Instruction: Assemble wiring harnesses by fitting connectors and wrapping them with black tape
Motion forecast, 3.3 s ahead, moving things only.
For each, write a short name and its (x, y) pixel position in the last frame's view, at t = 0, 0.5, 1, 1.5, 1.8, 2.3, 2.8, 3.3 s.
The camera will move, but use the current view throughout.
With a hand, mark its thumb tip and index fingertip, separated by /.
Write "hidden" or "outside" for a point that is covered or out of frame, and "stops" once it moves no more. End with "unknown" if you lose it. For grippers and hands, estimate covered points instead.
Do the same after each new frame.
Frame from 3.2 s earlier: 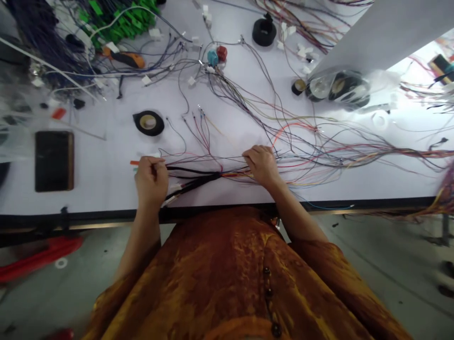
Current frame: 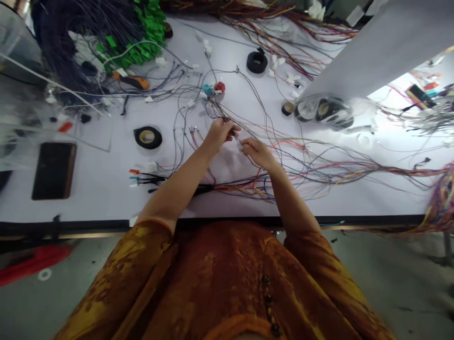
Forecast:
bunch of black wires: (226, 119) (223, 140) (224, 147) (207, 121) (205, 128) (198, 135) (199, 135) (218, 133)
wires with red and teal connectors: (214, 91) (222, 109) (224, 95) (226, 80) stops
left hand: (233, 124)/(236, 126) (230, 153)/(233, 152) (233, 164)/(232, 166) (218, 132)/(220, 134) (197, 118)/(199, 124) (189, 121)/(186, 126) (182, 124)/(161, 97) (166, 129)/(164, 136)
right hand: (241, 145)/(237, 147) (245, 96)/(247, 106) unknown

